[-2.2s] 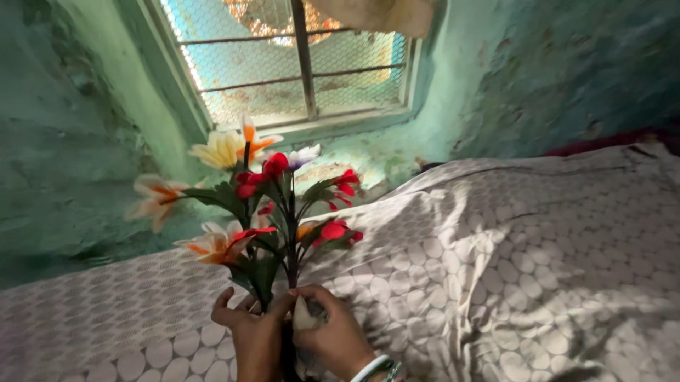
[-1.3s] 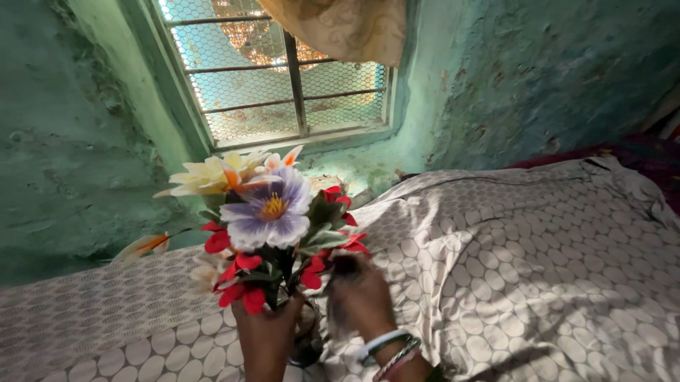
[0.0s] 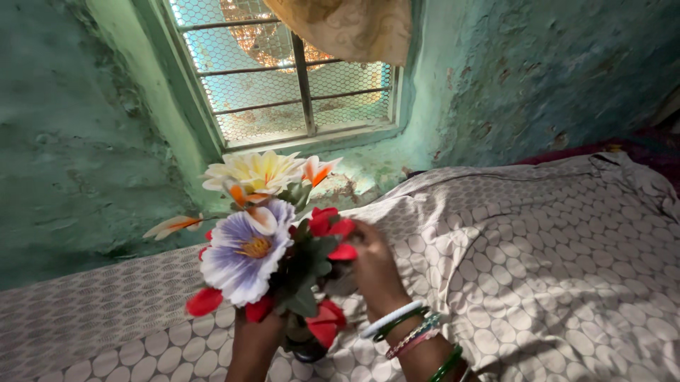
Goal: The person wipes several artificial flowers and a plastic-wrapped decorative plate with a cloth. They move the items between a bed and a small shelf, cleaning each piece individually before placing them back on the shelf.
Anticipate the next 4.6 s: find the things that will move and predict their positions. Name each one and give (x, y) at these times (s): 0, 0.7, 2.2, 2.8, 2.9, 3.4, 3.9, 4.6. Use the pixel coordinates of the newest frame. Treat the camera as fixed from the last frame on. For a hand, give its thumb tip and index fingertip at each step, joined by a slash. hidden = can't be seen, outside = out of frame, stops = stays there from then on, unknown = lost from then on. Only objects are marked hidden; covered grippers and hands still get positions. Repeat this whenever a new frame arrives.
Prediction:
artificial flower bouquet in dark vase: (276, 253) (287, 254) (305, 271) (305, 279) (305, 279) (294, 279) (296, 273) (298, 272)
grey wiping cloth: (340, 276) (365, 216) (310, 220) (299, 222) (296, 229) (312, 222) (367, 171) (366, 155)
left hand: (292, 296)/(278, 271) (305, 300)/(290, 274) (287, 244)/(286, 206) (286, 239)/(282, 207) (287, 243)/(284, 208) (290, 240)/(284, 218) (284, 245)/(210, 199) (291, 247)/(271, 203)
right hand: (341, 235)/(338, 221) (357, 209)/(360, 199) (294, 232)/(303, 191) (287, 226)/(294, 178) (280, 247)/(276, 200) (296, 236)/(307, 192) (360, 175)/(382, 141) (357, 169)/(374, 134)

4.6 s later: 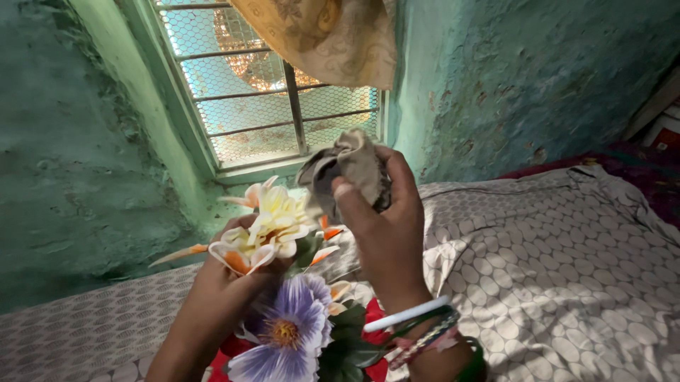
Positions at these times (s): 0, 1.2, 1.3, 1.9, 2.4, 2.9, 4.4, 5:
artificial flower bouquet in dark vase: (287, 289) (287, 301) (287, 291) (283, 294) (290, 290) (282, 293) (280, 287) (275, 280)
grey wiping cloth: (345, 175) (287, 236) (310, 223) (299, 233) (368, 186) (317, 232) (303, 247) (316, 267)
left hand: (279, 264)/(260, 222) (263, 262)/(265, 234) (264, 263)/(267, 237) (273, 265)/(271, 238) (279, 271)/(278, 254) (275, 253)/(271, 242) (244, 245)/(255, 249) (229, 245)/(252, 251)
right hand: (337, 188)/(353, 156) (293, 251)/(275, 215) (326, 225)/(309, 192) (300, 254)/(287, 218) (369, 191)/(366, 160) (332, 230)/(309, 201) (318, 236)/(308, 217) (321, 263)/(316, 255)

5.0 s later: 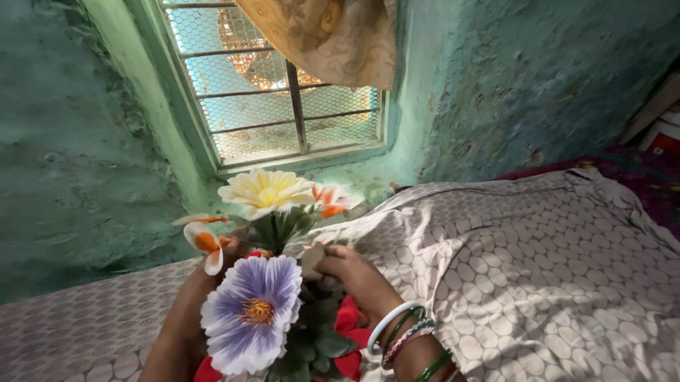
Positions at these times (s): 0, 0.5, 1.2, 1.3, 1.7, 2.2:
artificial flower bouquet in dark vase: (274, 276) (291, 316) (306, 283) (299, 276) (235, 291) (259, 278)
grey wiping cloth: (314, 263) (307, 248) (354, 270) hidden hidden hidden
left hand: (229, 241)/(252, 247) (252, 245)/(254, 226) (248, 231)/(266, 244) (252, 230)/(273, 237) (213, 258)/(213, 254) (261, 332)/(253, 337)
right hand: (320, 259)/(315, 252) (321, 203)/(305, 197) (370, 250)/(360, 256) (343, 285)/(340, 279) (312, 315)/(310, 309) (320, 322)/(316, 317)

